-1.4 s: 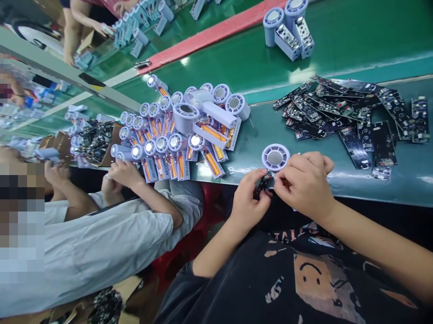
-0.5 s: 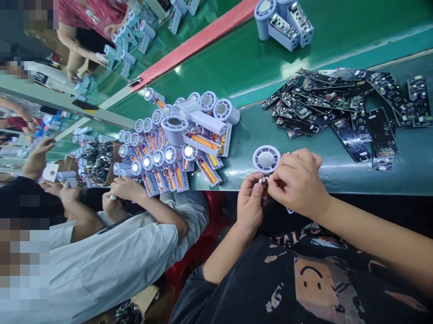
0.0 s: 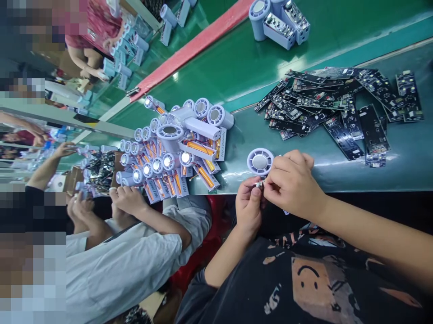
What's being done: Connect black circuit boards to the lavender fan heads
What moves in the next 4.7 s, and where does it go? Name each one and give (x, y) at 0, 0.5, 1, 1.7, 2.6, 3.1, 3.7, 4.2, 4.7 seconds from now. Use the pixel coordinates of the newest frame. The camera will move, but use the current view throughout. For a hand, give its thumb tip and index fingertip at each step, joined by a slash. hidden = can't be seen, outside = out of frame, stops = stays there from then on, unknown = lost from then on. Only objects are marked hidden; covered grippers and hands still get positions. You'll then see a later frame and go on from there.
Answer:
right hand: (268, 177)/(273, 189) (278, 182)/(271, 167) (284, 162)/(282, 154) (269, 188)/(270, 194) (268, 188)/(269, 195) (265, 188)/(262, 191) (267, 182)/(269, 188) (266, 180)/(271, 189) (279, 187)/(277, 185)

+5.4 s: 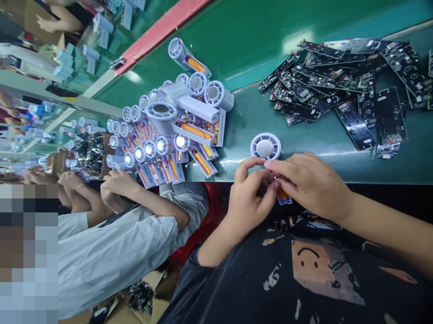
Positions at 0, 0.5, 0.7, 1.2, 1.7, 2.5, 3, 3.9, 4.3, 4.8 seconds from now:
lavender fan with orange battery: (270, 160) (269, 163) (272, 163) (273, 163) (271, 163) (272, 164) (273, 164) (274, 167) stops
black circuit board: (267, 183) (265, 180) (265, 178) (262, 179) (267, 181) (267, 177) (269, 180) (269, 183) (268, 185) (299, 191)
left hand: (274, 182)/(273, 179) (268, 174)/(265, 180) (270, 177)/(266, 180) (263, 179)/(260, 172) (266, 182)/(267, 174) (268, 184)/(271, 176) (273, 186)/(277, 181) (273, 188)/(276, 182) (271, 199)/(271, 173) (274, 193)/(276, 169)
right hand: (280, 176)/(260, 168) (274, 175)/(273, 181) (272, 175)/(268, 181) (273, 172)/(278, 184) (273, 174)/(277, 184) (272, 172)/(274, 179) (276, 174)/(275, 181) (318, 185)/(310, 176) (301, 175)/(304, 179) (290, 192)/(289, 194)

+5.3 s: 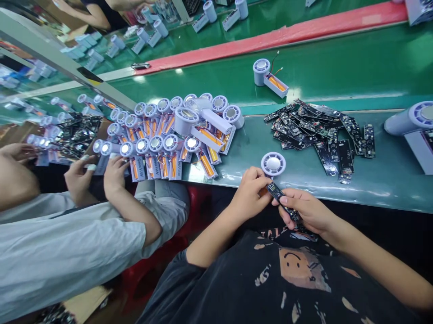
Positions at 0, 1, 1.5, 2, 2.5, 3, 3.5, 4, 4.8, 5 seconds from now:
black circuit board: (284, 202) (284, 200) (280, 197) (281, 198) (282, 198) (283, 195) (283, 195) (280, 197) (281, 183) (282, 183)
left hand: (270, 189)/(273, 187) (264, 184)/(270, 166) (259, 176)/(265, 166) (259, 184)/(264, 180) (262, 172)/(283, 162) (258, 178)/(269, 165) (256, 185)/(268, 177) (254, 178)/(269, 170) (271, 184)/(268, 164) (271, 185)/(269, 165)
right hand: (277, 197)/(276, 204) (276, 187)/(276, 196) (270, 187)/(272, 197) (272, 187)/(272, 196) (272, 186)/(274, 196) (274, 184)/(272, 193) (274, 184)/(272, 193) (272, 185)/(270, 191) (281, 185)/(278, 180) (280, 183)/(276, 179)

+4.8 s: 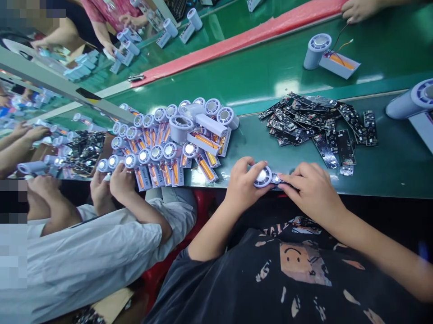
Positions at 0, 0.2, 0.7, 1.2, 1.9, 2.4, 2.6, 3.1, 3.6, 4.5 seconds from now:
lavender fan with orange battery: (269, 177) (269, 178) (278, 179) (286, 179) (281, 178) outside outside outside outside outside
black circuit board: (281, 180) (282, 181) (288, 180) (293, 181) (284, 179) (420, 151) (417, 143) hidden hidden hidden
lavender fan with orange battery: (328, 56) (328, 56) (328, 56) (328, 56) (328, 56) (328, 56) (328, 56) (328, 56) outside (276, 148)
lavender fan with fitted board: (416, 106) (416, 106) (416, 106) (416, 106) (416, 106) (416, 106) outside hidden hidden hidden
left hand: (271, 182)/(266, 163) (271, 183)/(267, 164) (271, 183)/(276, 174) (274, 183)/(278, 177) (273, 181)/(278, 177) (264, 178)/(266, 160) (264, 172)/(267, 157) (260, 171)/(265, 159) (256, 177)/(263, 167) (279, 185)/(279, 167)
right hand: (281, 183)/(278, 177) (280, 181)/(275, 177) (285, 190)/(284, 162) (300, 184)/(296, 178) (282, 184)/(281, 174) (394, 152)/(405, 148) (405, 145)/(415, 142) outside (368, 45)/(368, 61) (317, 166)/(307, 166)

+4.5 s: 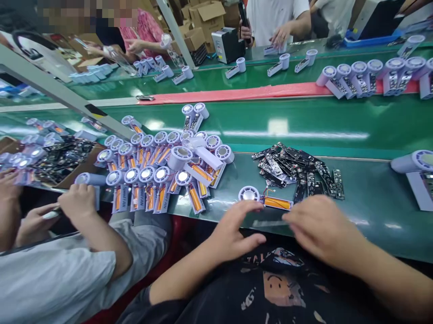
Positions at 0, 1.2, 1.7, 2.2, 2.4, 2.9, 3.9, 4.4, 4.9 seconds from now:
lavender fan with orange battery: (262, 199) (253, 200) (254, 205) (254, 204) (251, 202) (251, 201) (246, 202) (246, 202) (249, 205)
black circuit board: hidden (239, 206) (222, 209) (224, 207) (237, 212) (230, 209) (233, 216) (235, 217) (240, 216)
left hand: (263, 230)/(264, 212) (252, 211)/(245, 217) (224, 208)/(229, 204) (226, 214)/(218, 211) (230, 217)/(227, 212) (232, 220)/(232, 209) (232, 219)/(233, 211) (236, 220)/(236, 213) (244, 219)/(241, 213)
right hand: (295, 216)/(287, 214) (249, 211)/(246, 209) (254, 206)/(250, 209) (254, 207)/(251, 210) (251, 205)/(249, 209) (251, 205)/(248, 210) (242, 210)/(243, 218) (243, 210)/(245, 219) (247, 212)/(245, 212)

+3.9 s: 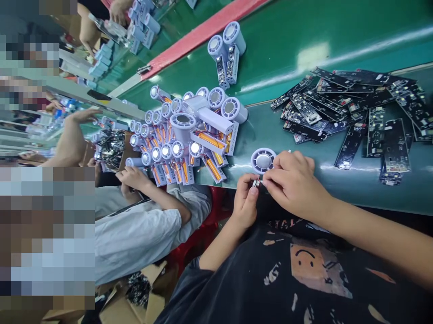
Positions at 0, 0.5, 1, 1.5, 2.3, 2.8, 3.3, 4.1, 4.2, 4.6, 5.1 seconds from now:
lavender fan with orange battery: (267, 167) (268, 167) (271, 172) (271, 173) (274, 176) stops
black circuit board: (256, 184) (258, 185) (263, 183) (260, 180) (261, 184) (262, 184) (265, 182) (267, 183) (267, 183) (262, 184) (266, 190)
left hand: (253, 188)/(256, 178) (258, 189)/(258, 180) (268, 187)/(264, 180) (261, 183)/(261, 177) (259, 184)/(263, 178) (262, 185)/(264, 180) (263, 185)/(266, 179) (266, 185)/(267, 181) (267, 186)/(268, 181) (261, 181)/(262, 175) (276, 196)/(277, 184)
right hand: (265, 177)/(268, 185) (266, 177)/(270, 186) (271, 179)/(270, 178) (287, 173)/(274, 169) (271, 181)/(270, 186) (272, 179)/(275, 188) (273, 178)/(275, 186) (271, 179)/(271, 183) (274, 179)/(274, 178) (292, 185)/(280, 188) (280, 189)/(277, 177)

